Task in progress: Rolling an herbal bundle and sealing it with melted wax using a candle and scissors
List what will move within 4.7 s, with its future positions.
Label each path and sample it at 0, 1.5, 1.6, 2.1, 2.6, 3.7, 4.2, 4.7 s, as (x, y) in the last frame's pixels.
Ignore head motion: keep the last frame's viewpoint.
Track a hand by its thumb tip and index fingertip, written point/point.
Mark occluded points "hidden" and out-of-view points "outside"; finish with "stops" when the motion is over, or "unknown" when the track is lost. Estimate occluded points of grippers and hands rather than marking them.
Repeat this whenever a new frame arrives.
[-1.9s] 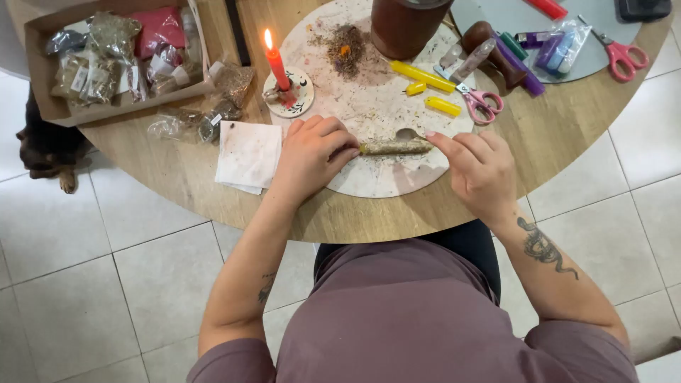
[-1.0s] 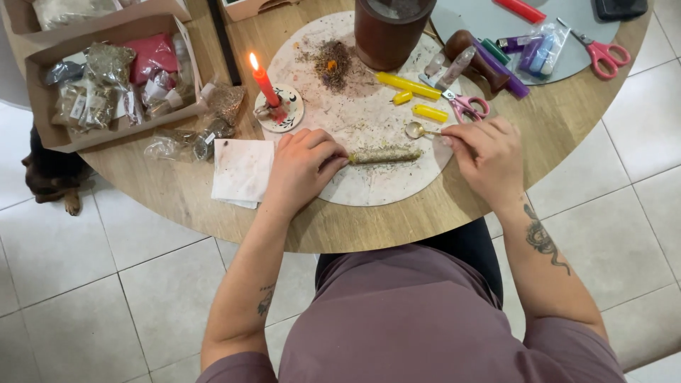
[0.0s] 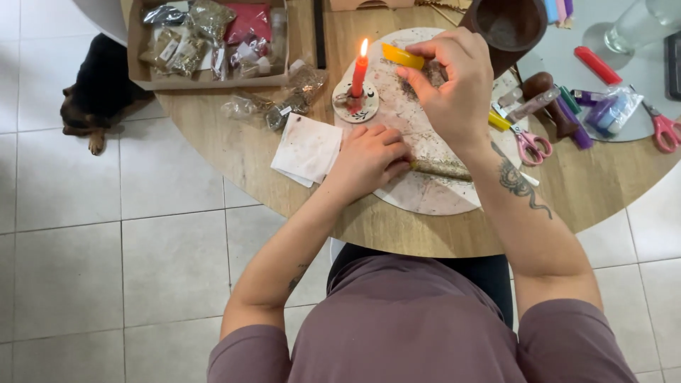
short yellow candle: (402, 56) (420, 58) (415, 58) (387, 56) (390, 54) (437, 74) (498, 124) (481, 93)
left hand: (409, 166)/(405, 157) (409, 166)/(405, 156) (408, 166)/(404, 156) (409, 166)/(404, 159) (408, 166)/(404, 157) (413, 172)/(410, 154) (420, 163)/(424, 152) (487, 113)/(480, 96)
right hand: (400, 65)/(411, 52) (419, 70)/(426, 54) (412, 71)/(420, 55) (385, 66)/(393, 53) (387, 64)/(394, 53) (425, 89)/(440, 75) (483, 137)/(503, 120) (512, 132)/(518, 124)

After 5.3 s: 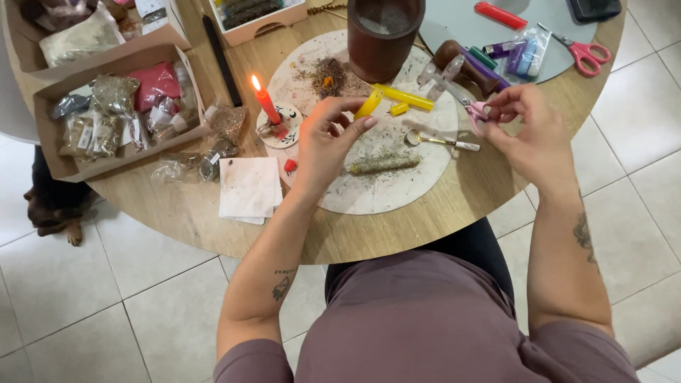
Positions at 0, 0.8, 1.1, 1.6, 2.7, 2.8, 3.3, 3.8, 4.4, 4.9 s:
short yellow candle: (368, 105) (361, 102) (362, 103) (362, 108) (357, 101) (351, 97) (357, 99) (355, 100) (350, 98) (350, 97)
small light pink scissors: (473, 109) (407, 131) (403, 129) (398, 134) (398, 114) (395, 112) (393, 118) (391, 122) (385, 114) (383, 119)
left hand: (375, 120)/(369, 105) (363, 110)/(360, 94) (368, 111)/(363, 94) (370, 115)/(367, 99) (351, 105)/(358, 97) (344, 102)/(353, 91) (346, 102)/(359, 91) (346, 102)/(356, 92) (342, 99)/(350, 89) (358, 109)/(349, 92)
right hand: (486, 129)/(494, 104) (396, 156)/(401, 119) (402, 152)/(401, 122) (400, 155)/(397, 128) (395, 132)/(396, 100) (391, 136)/(389, 101) (395, 138)/(388, 107) (387, 139)/(383, 110) (384, 137)/(379, 108) (383, 143)/(377, 110)

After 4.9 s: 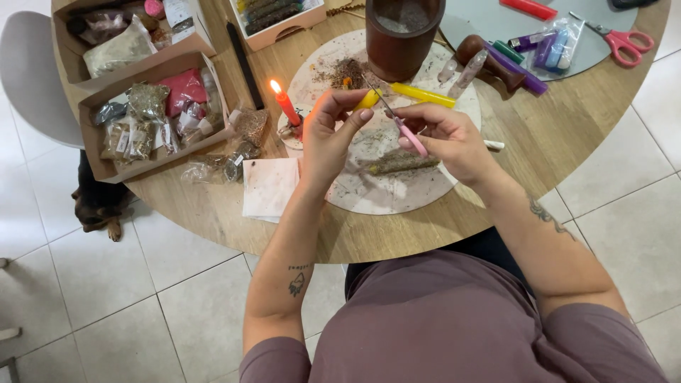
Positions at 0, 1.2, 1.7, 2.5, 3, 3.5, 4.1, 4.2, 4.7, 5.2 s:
small light pink scissors: (399, 122) (405, 122) (412, 118) (413, 117) (410, 117) (424, 100) (428, 105) (427, 99) (415, 119) (419, 117)
left hand: (374, 113)/(365, 96) (368, 113)/(363, 103) (357, 106)/(372, 100) (362, 113)/(371, 106) (371, 112)/(365, 94) (357, 103)/(362, 92) (353, 103)/(361, 80) (354, 104)/(361, 81) (360, 110)/(375, 107) (359, 110)/(374, 105)
right hand: (399, 146)/(394, 113) (400, 143)/(395, 115) (419, 131)/(407, 103) (427, 124)/(407, 108) (419, 128)/(405, 107) (435, 117)/(424, 90) (441, 125)/(431, 95) (440, 120)/(432, 89) (428, 129)/(414, 109) (432, 123)/(416, 108)

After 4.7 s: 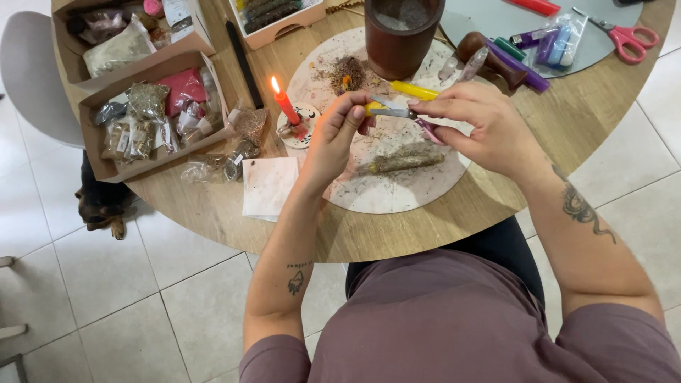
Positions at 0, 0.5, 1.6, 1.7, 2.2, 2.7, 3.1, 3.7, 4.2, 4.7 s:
short yellow candle: (372, 109) (371, 109) (367, 106) (366, 105) (360, 97) (368, 102) (377, 111) (386, 111) (386, 113) (386, 118)
small light pink scissors: (415, 117) (419, 115) (413, 113) (413, 110) (457, 101) (477, 97) stops
left hand: (360, 107)/(375, 104) (359, 108)/(374, 103) (354, 106)/(372, 100) (355, 104)/(371, 97) (357, 104)/(365, 90) (375, 114)/(368, 91) (386, 119)/(369, 97) (373, 107)/(372, 95) (372, 113)/(369, 107) (366, 111)/(364, 115)
right hand: (428, 126)/(414, 107) (432, 120)/(416, 105) (424, 123)/(409, 106) (423, 131)/(411, 103) (470, 110)/(464, 86) (505, 105)/(489, 101) (370, 119)/(375, 100) (379, 117)/(381, 103) (382, 114)/(379, 105) (383, 122)/(381, 110)

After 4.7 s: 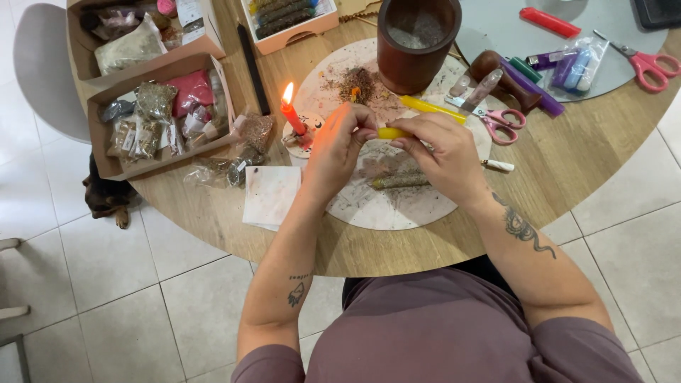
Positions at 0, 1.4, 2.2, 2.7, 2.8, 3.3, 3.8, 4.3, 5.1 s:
short yellow candle: (394, 133) (315, 100) (299, 103) (310, 99) (319, 93) (472, 141) (461, 173) (456, 173) (453, 170)
left hand: (374, 125)/(371, 129) (349, 213)/(324, 228) (351, 210)/(327, 228) (352, 211)/(329, 228) (352, 211)/(328, 229) (353, 200)/(344, 203) (362, 172)/(345, 165) (370, 195)/(362, 177) (375, 189)/(370, 178)
right hand: (391, 138)/(389, 125) (309, 106)/(318, 97) (297, 111)/(305, 100) (304, 112)/(312, 95) (314, 108)/(325, 93) (464, 152)/(480, 134) (463, 172)/(470, 166) (461, 167)/(464, 164) (459, 167)/(460, 162)

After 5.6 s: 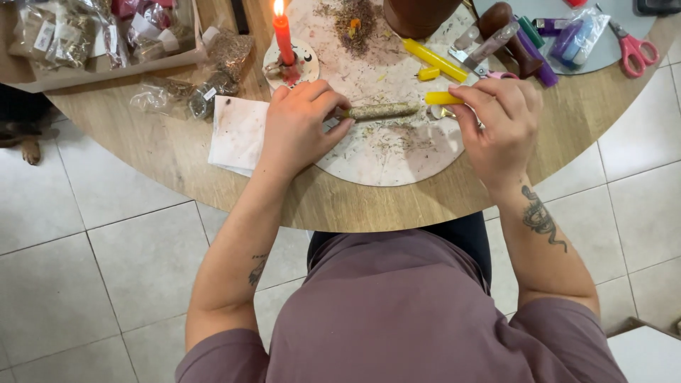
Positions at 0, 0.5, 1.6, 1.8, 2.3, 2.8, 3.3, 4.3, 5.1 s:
short yellow candle: (444, 98) (440, 87) (436, 80) (435, 79) stops
right hand: (450, 94)/(454, 89) (445, 81)/(451, 76) (439, 75)/(449, 69) (440, 75)/(449, 69) (440, 73)/(449, 68) (440, 73)/(450, 67) (439, 72)/(448, 67) stops

